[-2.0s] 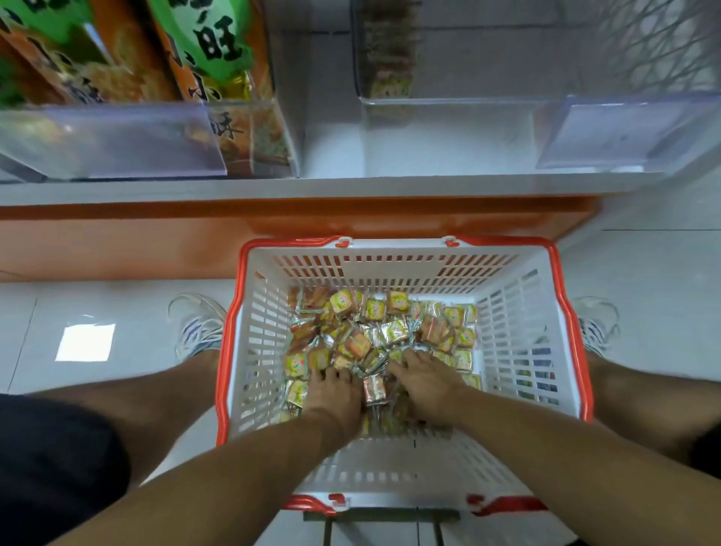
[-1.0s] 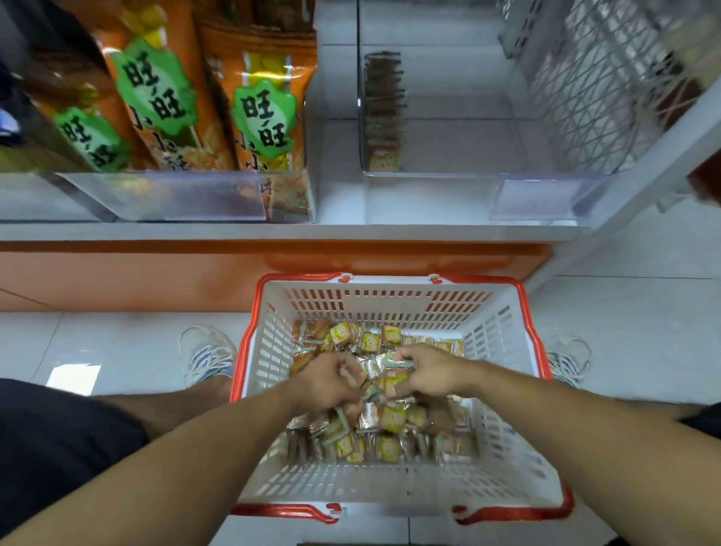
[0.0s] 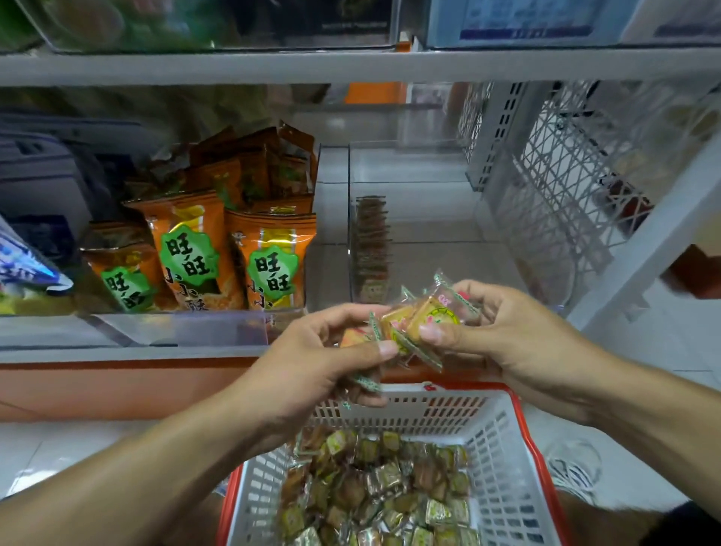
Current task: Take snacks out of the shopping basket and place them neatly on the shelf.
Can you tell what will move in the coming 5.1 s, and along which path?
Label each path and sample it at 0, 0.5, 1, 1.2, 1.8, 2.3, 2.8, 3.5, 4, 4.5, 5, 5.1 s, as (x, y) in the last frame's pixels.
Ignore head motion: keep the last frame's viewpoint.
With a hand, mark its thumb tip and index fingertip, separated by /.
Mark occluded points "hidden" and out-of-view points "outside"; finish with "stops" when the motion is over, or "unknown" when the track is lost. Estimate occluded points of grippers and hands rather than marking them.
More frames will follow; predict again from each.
bunch of small wrapped crackers: (434, 317) (467, 316) (433, 319) (433, 320) (435, 276) (380, 285) (372, 295) hidden hidden (377, 301) stops
bunch of small wrapped crackers: (360, 351) (363, 366) (366, 346) (369, 344) (362, 338) (367, 340) (362, 343) (392, 315) (400, 307) (413, 246) (393, 275) (392, 293)
left hand: (396, 352)/(399, 318) (397, 352)/(406, 336) (409, 342)/(396, 303) (416, 358)/(397, 309) (403, 353)/(368, 277) (404, 357)/(357, 282) (389, 324)/(354, 285) (363, 304)/(402, 309) (371, 314)/(392, 309) (370, 300)/(362, 269) (356, 282)/(378, 287) (361, 282)/(377, 284)
right hand: (429, 339)/(420, 314) (460, 336)/(440, 319) (438, 323)/(412, 324) (436, 319)/(403, 330) (420, 281)/(412, 261) (376, 311)/(378, 289) (374, 306)/(380, 278) (391, 312)/(387, 287) (417, 301)/(418, 292) (423, 235)/(411, 237) (405, 272)/(393, 258) (402, 291)/(388, 277)

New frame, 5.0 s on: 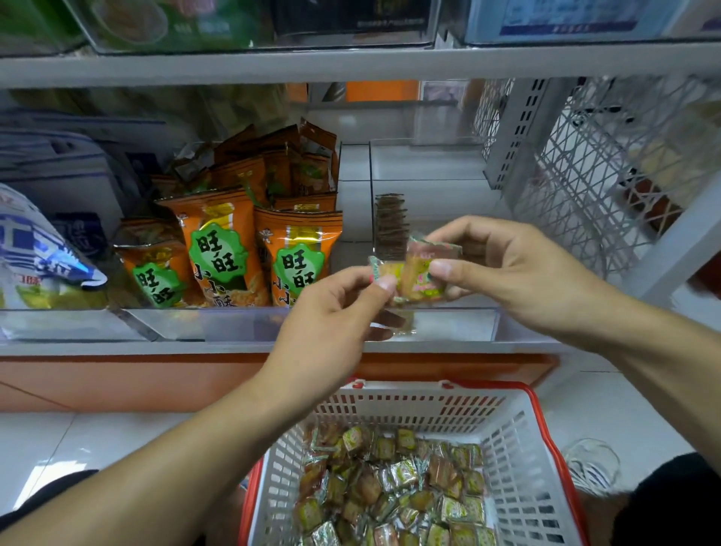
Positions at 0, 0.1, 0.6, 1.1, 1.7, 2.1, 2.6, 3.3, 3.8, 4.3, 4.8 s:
bunch of small wrapped crackers: (415, 274) (414, 291) (419, 301) (406, 296) (401, 305) (402, 308) (399, 311) (399, 317) stops
left hand: (385, 279)/(406, 285) (390, 279)/(405, 281) (409, 311)/(380, 251) (398, 320)/(375, 254) (403, 325)/(371, 255) (406, 329)/(371, 255) (416, 339)/(375, 257) (361, 521)/(369, 477) outside/(390, 520) outside/(390, 531) outside/(387, 535)
right hand: (435, 270)/(421, 256) (432, 289)/(416, 275) (427, 300)/(409, 276) (416, 307)/(408, 291) (407, 296)/(411, 302) (398, 305)/(421, 298) (395, 325)/(409, 321) (400, 436)/(395, 428) outside/(397, 504) outside/(404, 506) outside

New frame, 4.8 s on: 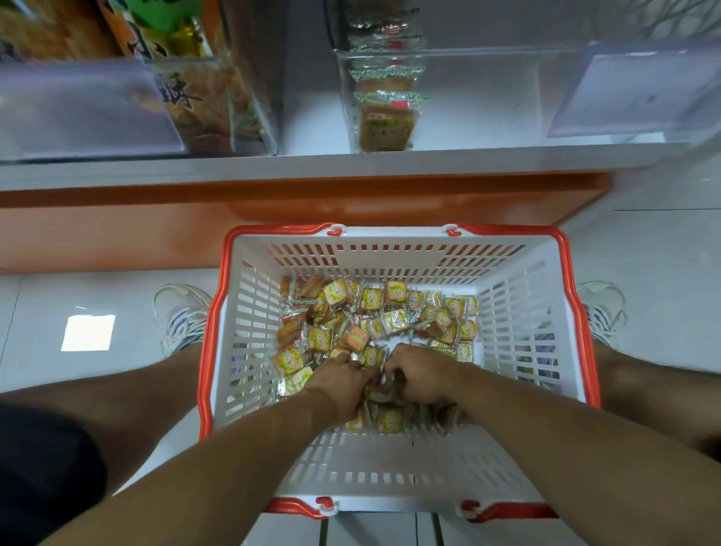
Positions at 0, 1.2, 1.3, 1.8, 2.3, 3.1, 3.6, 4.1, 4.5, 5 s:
stack of yellow-label wrapped crackers: (394, 383) (441, 303) (477, 281) (572, 45) (531, 66) (475, 123) (426, 127) (431, 13) (413, 18) (421, 88)
pair of yellow-label wrapped crackers: (366, 381) (362, 324) (354, 306) (435, 216) (425, 214) (434, 258) (402, 258) (368, 190) (377, 192) (376, 227)
left hand: (351, 397)/(372, 374) (391, 309)/(399, 299) (393, 285)/(407, 268) (441, 151)/(524, 60) (473, 68)/(498, 87) (538, 63)/(566, 91) (462, 181)/(492, 157) (408, 89)/(439, 109) (417, 96)/(457, 108) (434, 176)/(455, 135)
right hand: (397, 396)/(391, 388) (433, 312)/(431, 297) (461, 298)/(459, 276) (504, 15)/outside outside/(518, 63) (463, 46)/(509, 170) (492, 112)/(443, 191) outside (493, 128)/(520, 60) (505, 127)/(480, 9)

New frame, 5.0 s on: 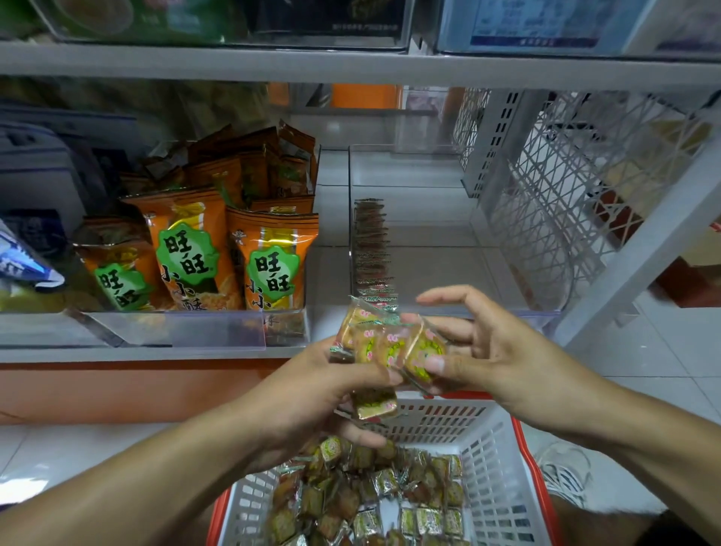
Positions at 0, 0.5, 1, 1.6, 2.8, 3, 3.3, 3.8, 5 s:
stack of yellow-label wrapped crackers: (394, 343) (408, 357) (428, 317) (408, 231) (396, 217) stops
pair of yellow-label wrapped crackers: (375, 403) (380, 407) (393, 373) (401, 333) (381, 326) (392, 318) (408, 309) (411, 314) (397, 237)
left hand: (402, 379)/(410, 360) (391, 325)/(427, 350) (406, 285)/(444, 335) (422, 286)/(381, 253) (366, 280)/(368, 273) (368, 297)/(369, 278) (360, 302)/(356, 267) (377, 299)/(405, 284) (409, 301)/(356, 216)
right hand: (426, 366)/(416, 314) (437, 395)/(407, 311) (439, 375)/(415, 297) (405, 249)/(411, 219) (364, 365)/(379, 298) (402, 337)/(403, 295) (452, 308)/(432, 293) (414, 335)/(408, 318) (385, 246)/(391, 219)

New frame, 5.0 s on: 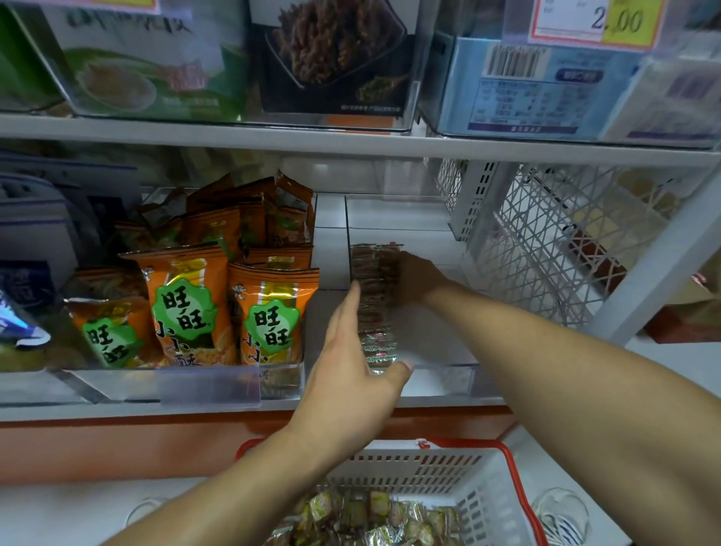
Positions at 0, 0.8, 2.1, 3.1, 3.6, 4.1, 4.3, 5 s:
bunch of orange and yellow wrapped crackers: hidden hidden hidden (426, 478) (441, 358) (420, 399) (409, 413) (456, 393)
bunch of orange wrapped crackers: hidden hidden hidden (370, 503) (389, 465) (358, 481) (351, 490) (353, 452)
left hand: (409, 355)/(356, 270) (388, 388)/(358, 310) outside (388, 504)/(401, 493) (418, 415)/(452, 408) (414, 384)/(446, 409) (402, 384)/(444, 413) (391, 372)/(412, 383)
right hand: (379, 291)/(384, 263) (416, 255)/(394, 227) outside (412, 492)/(396, 464) (447, 338)/(436, 315) (414, 401)/(408, 363) (394, 430)/(393, 372) (433, 443)/(461, 381)

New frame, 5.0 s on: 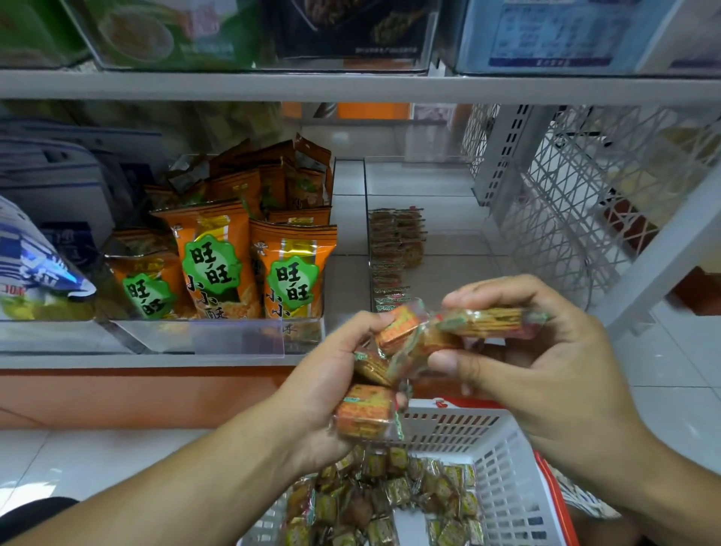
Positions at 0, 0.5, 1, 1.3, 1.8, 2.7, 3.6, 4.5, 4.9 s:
bunch of orange and yellow wrapped crackers: (467, 330) (458, 339) (451, 322) (447, 320) (443, 326) (463, 307) (419, 264) (427, 263) (434, 262)
bunch of orange wrapped crackers: (370, 394) (376, 402) (384, 410) (384, 411) (385, 414) (392, 367) (415, 341) (415, 333) (429, 344)
left hand: (406, 321)/(428, 334) (408, 300)/(435, 334) (425, 329)/(427, 331) (433, 333)/(427, 338) (411, 314)/(434, 330) (396, 297)/(409, 317) (422, 281)/(432, 296) (430, 292)/(434, 297) (454, 303)/(457, 315)
right hand: (444, 377)/(472, 318) (440, 366)/(442, 347) (466, 334)/(434, 323) (460, 329)/(448, 264) (466, 336)/(437, 329) (468, 331)/(445, 292) (422, 270)/(428, 255) (459, 283)/(445, 275) (493, 329)/(472, 280)

